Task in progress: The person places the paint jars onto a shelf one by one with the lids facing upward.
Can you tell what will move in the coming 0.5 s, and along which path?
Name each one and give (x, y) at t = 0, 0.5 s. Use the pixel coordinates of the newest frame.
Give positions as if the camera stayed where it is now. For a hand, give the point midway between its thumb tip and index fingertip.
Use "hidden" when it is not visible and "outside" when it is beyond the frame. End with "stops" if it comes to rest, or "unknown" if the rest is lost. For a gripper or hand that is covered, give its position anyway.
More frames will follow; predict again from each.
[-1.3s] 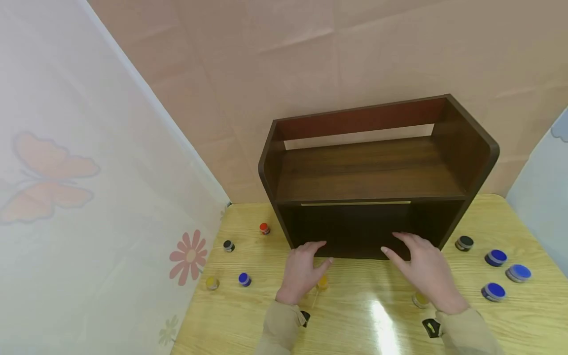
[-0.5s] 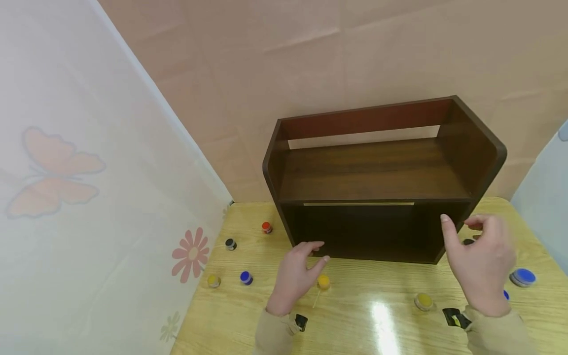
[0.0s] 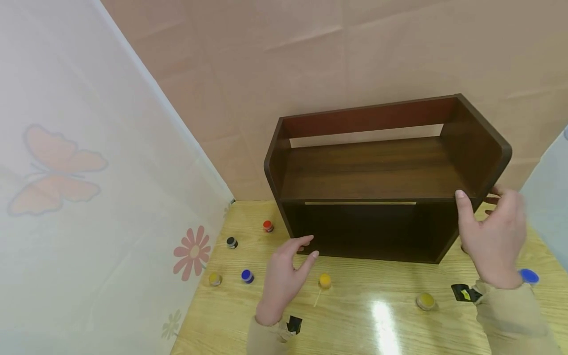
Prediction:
left hand: (319, 247) (269, 215)

